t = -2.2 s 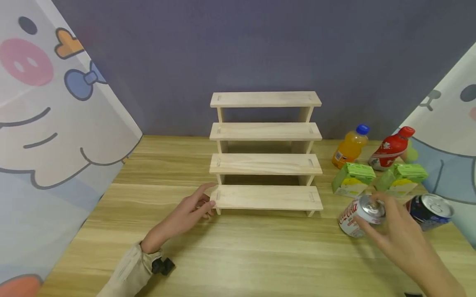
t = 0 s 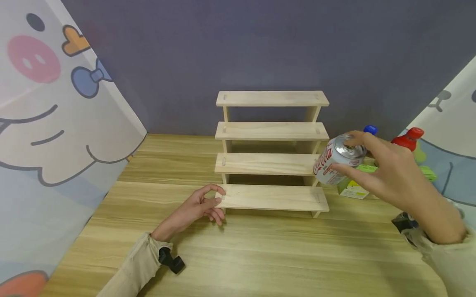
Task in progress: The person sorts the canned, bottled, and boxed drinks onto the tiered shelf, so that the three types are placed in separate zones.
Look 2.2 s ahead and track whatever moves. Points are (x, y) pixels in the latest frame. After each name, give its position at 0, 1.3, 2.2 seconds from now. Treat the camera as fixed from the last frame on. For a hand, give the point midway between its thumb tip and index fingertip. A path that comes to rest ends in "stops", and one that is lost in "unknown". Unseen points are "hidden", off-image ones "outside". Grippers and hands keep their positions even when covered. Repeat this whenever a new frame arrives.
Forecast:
silver Coca-Cola can: (338, 160) (296, 111) (262, 81)
right hand: (345, 156) (301, 105) (259, 67)

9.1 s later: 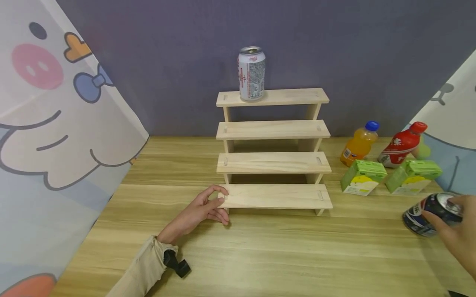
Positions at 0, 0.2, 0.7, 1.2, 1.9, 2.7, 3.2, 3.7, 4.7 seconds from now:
blue Pepsi can: (431, 214) (429, 214) (431, 209) (424, 194) (399, 167) (375, 140) (364, 126) (360, 117) (327, 76)
right hand: (457, 211) (455, 211) (457, 206) (448, 193) (413, 161) (385, 136) (372, 119) (368, 111) (334, 63)

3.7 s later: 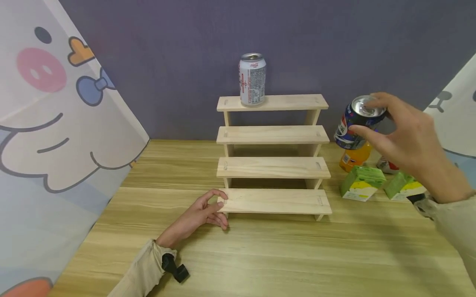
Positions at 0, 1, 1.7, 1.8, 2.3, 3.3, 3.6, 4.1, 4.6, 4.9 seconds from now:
blue Pepsi can: (358, 122) (327, 82) (304, 77) stops
right hand: (367, 116) (333, 70) (304, 61) (302, 61) (302, 59) (306, 62) (312, 72) (322, 90) (330, 115) (332, 133)

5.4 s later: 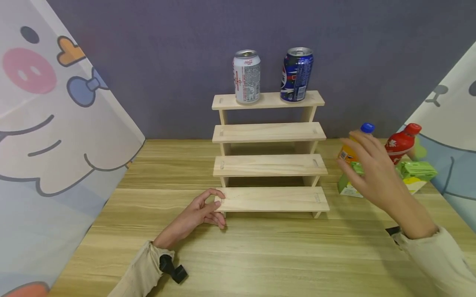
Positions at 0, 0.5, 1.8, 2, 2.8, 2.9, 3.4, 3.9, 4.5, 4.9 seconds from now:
green and yellow juice box: (350, 183) (350, 183) (357, 179) (357, 178) (357, 180) (356, 179) (352, 174) (351, 169) (351, 159) (344, 150)
right hand: (343, 151) (355, 156) (367, 173) (368, 173) (366, 175) (365, 175) (363, 171) (365, 165) (360, 151) (354, 143)

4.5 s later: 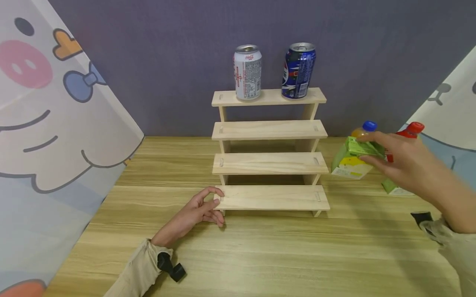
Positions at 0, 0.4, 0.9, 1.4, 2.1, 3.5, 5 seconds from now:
green and yellow juice box: (355, 158) (348, 149) (327, 138) (298, 124) (253, 114) (246, 112) (248, 110)
right hand: (362, 150) (357, 142) (334, 130) (303, 115) (249, 100) (240, 95) (272, 113)

